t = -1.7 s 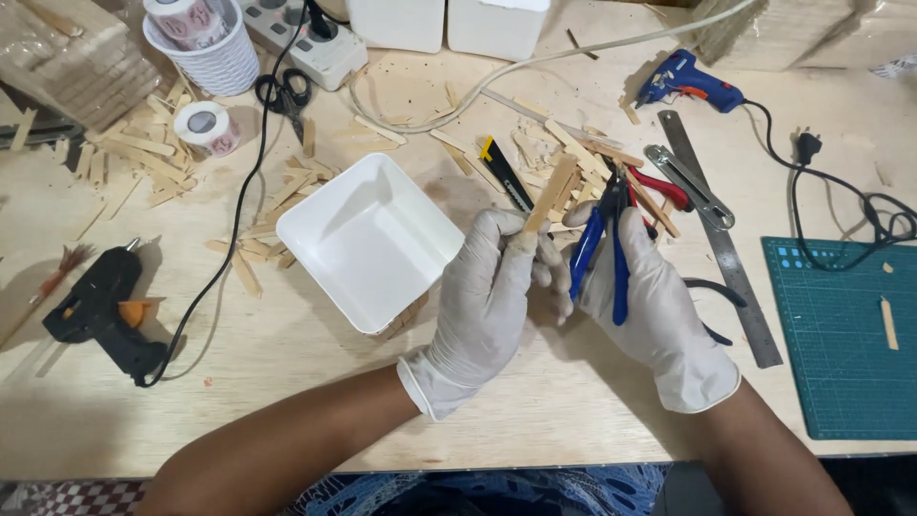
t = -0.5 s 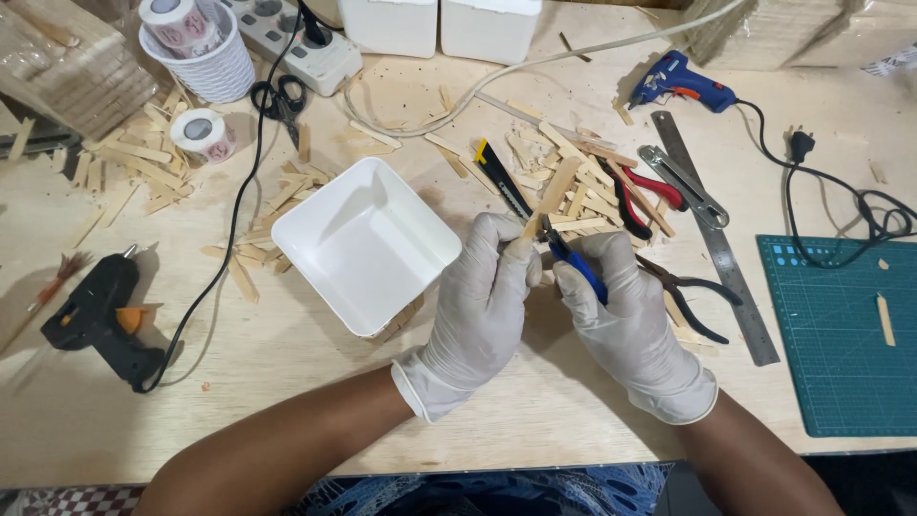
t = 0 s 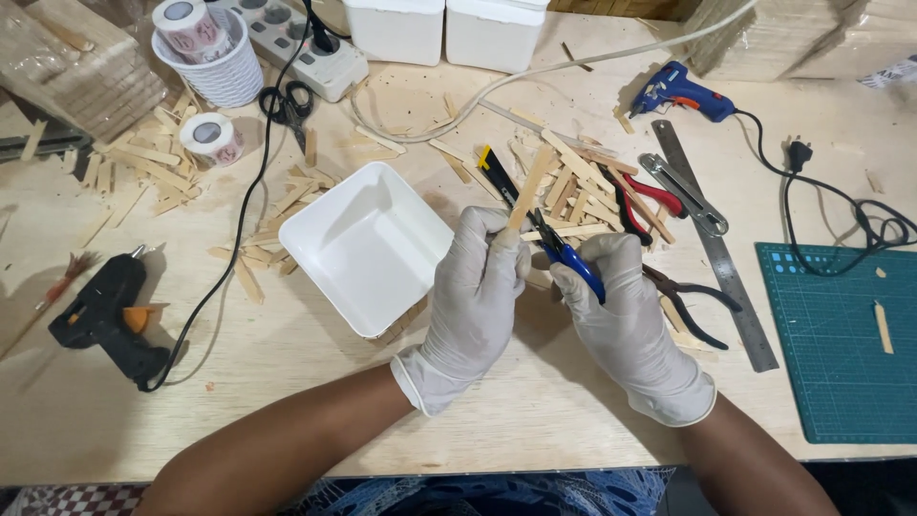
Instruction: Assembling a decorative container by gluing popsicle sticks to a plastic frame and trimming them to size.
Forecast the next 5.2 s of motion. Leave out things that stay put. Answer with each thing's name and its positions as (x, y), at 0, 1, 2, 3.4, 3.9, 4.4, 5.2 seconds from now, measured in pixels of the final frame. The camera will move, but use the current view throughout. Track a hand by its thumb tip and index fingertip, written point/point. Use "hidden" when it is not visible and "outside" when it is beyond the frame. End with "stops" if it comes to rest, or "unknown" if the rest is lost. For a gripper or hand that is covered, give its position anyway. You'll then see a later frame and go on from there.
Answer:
wooden popsicle stick: (529, 191) (542, 199) (547, 201) (548, 203) (553, 207) (556, 205) (509, 182)
left hand: (507, 229)/(515, 250) (513, 234)/(519, 254) (522, 238)/(527, 252) (523, 242)/(526, 258) (526, 248)/(529, 262) (524, 246)/(528, 262) (483, 202)/(520, 212)
right hand: (553, 265)/(573, 259) (556, 266)/(554, 272) (560, 267)/(560, 247) (564, 270)/(554, 244) (564, 271)/(560, 256) (560, 265)/(558, 254) (558, 257)/(587, 226)

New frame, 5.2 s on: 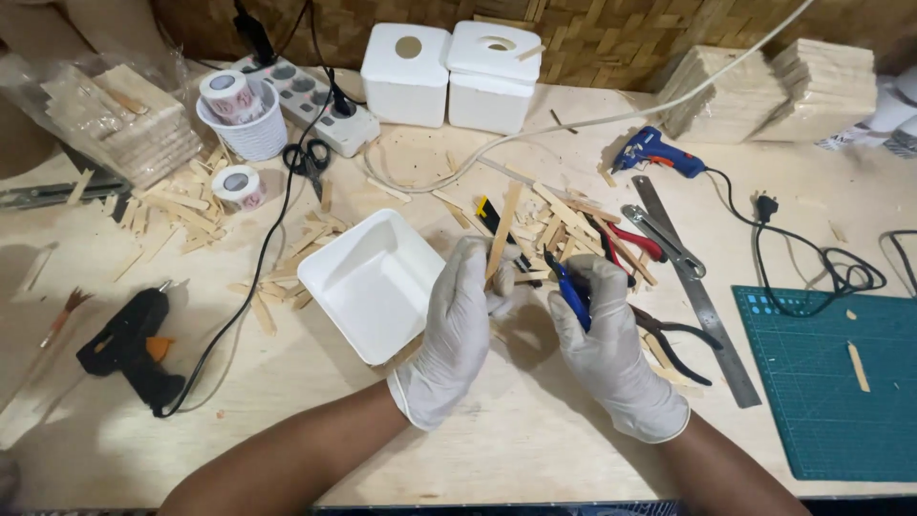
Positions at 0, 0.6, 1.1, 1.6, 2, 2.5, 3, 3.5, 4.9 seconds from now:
wooden popsicle stick: (503, 229) (535, 241) (545, 253) (551, 264) (550, 262) (545, 262) (548, 261) (546, 267) (537, 255)
blue-handled flush cutters: (567, 287) (559, 300) (553, 310) (558, 316) (557, 317) (548, 315) (547, 316) (547, 319) (553, 302)
left hand: (480, 246)/(513, 255) (514, 268)/(521, 270) (514, 281)/(519, 285) (520, 289)/(518, 300) (522, 296)/(516, 308) (522, 297)/(508, 310) (518, 297)/(508, 307) (518, 299)/(505, 311) (509, 286)/(508, 291)
right hand: (548, 297)/(573, 269) (563, 312)/(544, 292) (552, 318)/(543, 298) (555, 324)/(546, 306) (559, 337)/(560, 297) (563, 344)/(564, 297) (554, 324)/(539, 306) (557, 337)/(546, 313) (536, 316)/(535, 292)

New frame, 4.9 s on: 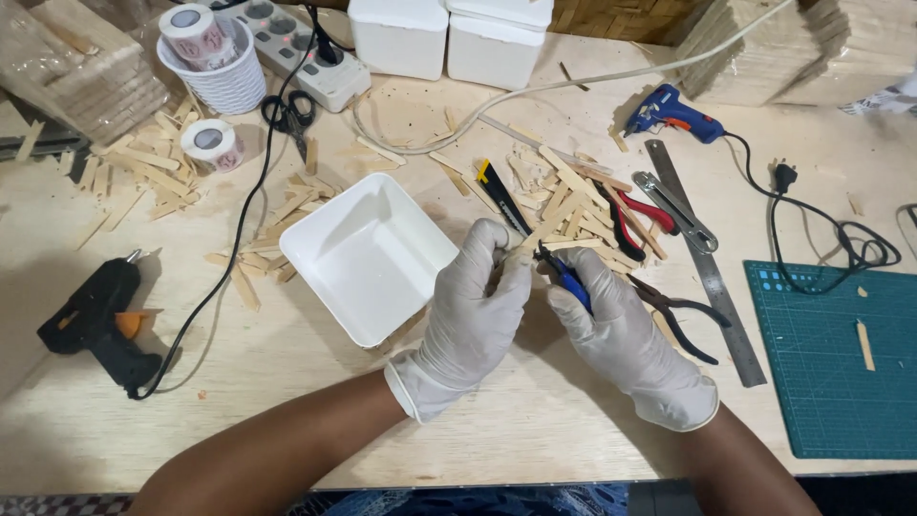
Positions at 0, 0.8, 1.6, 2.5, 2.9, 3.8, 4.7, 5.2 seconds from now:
wooden popsicle stick: (549, 225) (525, 225) (587, 254) (598, 282) (602, 296) (545, 276) (507, 283) (511, 296)
blue-handled flush cutters: (565, 277) (561, 287) (564, 305) (564, 305) (564, 305) (564, 305) (601, 280) (557, 377)
left hand: (517, 258)/(515, 264) (506, 239)/(506, 261) (553, 265)/(546, 267) (568, 291)/(570, 276) (579, 306)/(582, 289) (512, 301)/(527, 314) (475, 310)/(486, 329) (467, 310)/(505, 345)
right hand: (543, 290)/(543, 264) (545, 302)/(544, 273) (624, 235)/(580, 224) (583, 265)/(582, 274) (603, 273)/(609, 293) (589, 275)/(588, 246) (594, 310)/(601, 274) (588, 392)/(526, 387)

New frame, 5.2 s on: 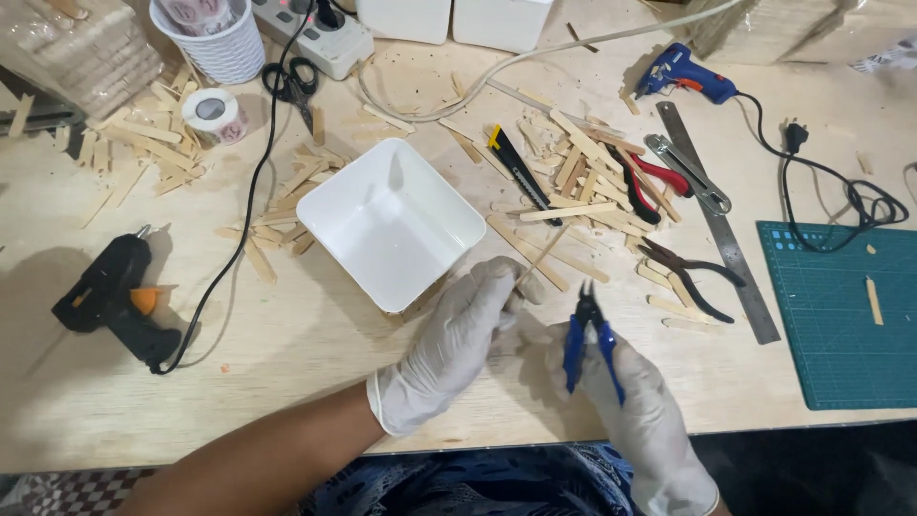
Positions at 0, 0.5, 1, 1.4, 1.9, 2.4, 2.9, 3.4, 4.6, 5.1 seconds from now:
wooden popsicle stick: (545, 252) (558, 249) (547, 241) (550, 247) (553, 247) (558, 250) (554, 253) (532, 232) (557, 257) (557, 260)
blue-handled flush cutters: (589, 333) (579, 328) (559, 306) (561, 308) (559, 307) (560, 315) (560, 319) (565, 320) (557, 311) (555, 318)
left hand: (502, 267)/(538, 303) (522, 280)/(532, 301) (514, 272)/(522, 292) (520, 283)/(529, 285) (516, 283)/(527, 284) (524, 284)/(534, 287) (518, 284)/(530, 278) (499, 262)/(515, 280) (529, 281)/(529, 301) (530, 286)/(532, 303)
right hand: (622, 346)/(554, 346) (583, 355)/(580, 311) (569, 331)/(549, 301) (569, 329)/(551, 295) (567, 327)/(550, 300) (570, 332)/(557, 312) (563, 344)/(545, 311) (566, 344)/(560, 302) (566, 334)/(544, 299) (565, 335)/(543, 315)

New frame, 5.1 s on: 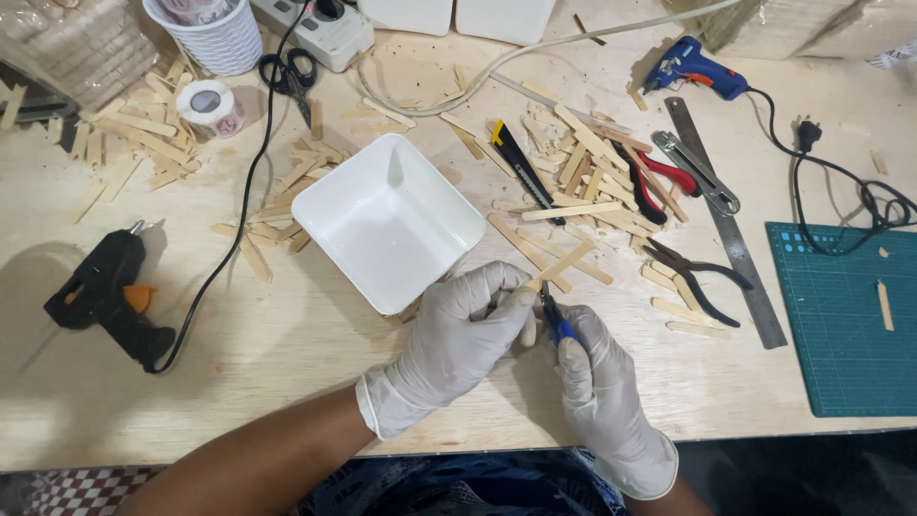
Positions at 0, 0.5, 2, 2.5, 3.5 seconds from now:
left hand: (533, 292)/(535, 309) (532, 288)/(528, 318) (530, 292)/(529, 319) (534, 294)/(526, 322) (527, 308)/(523, 325)
right hand: (568, 341)/(546, 320) (563, 345)/(552, 323) (566, 351)/(541, 343) (562, 351)/(553, 321) (558, 346)/(545, 332)

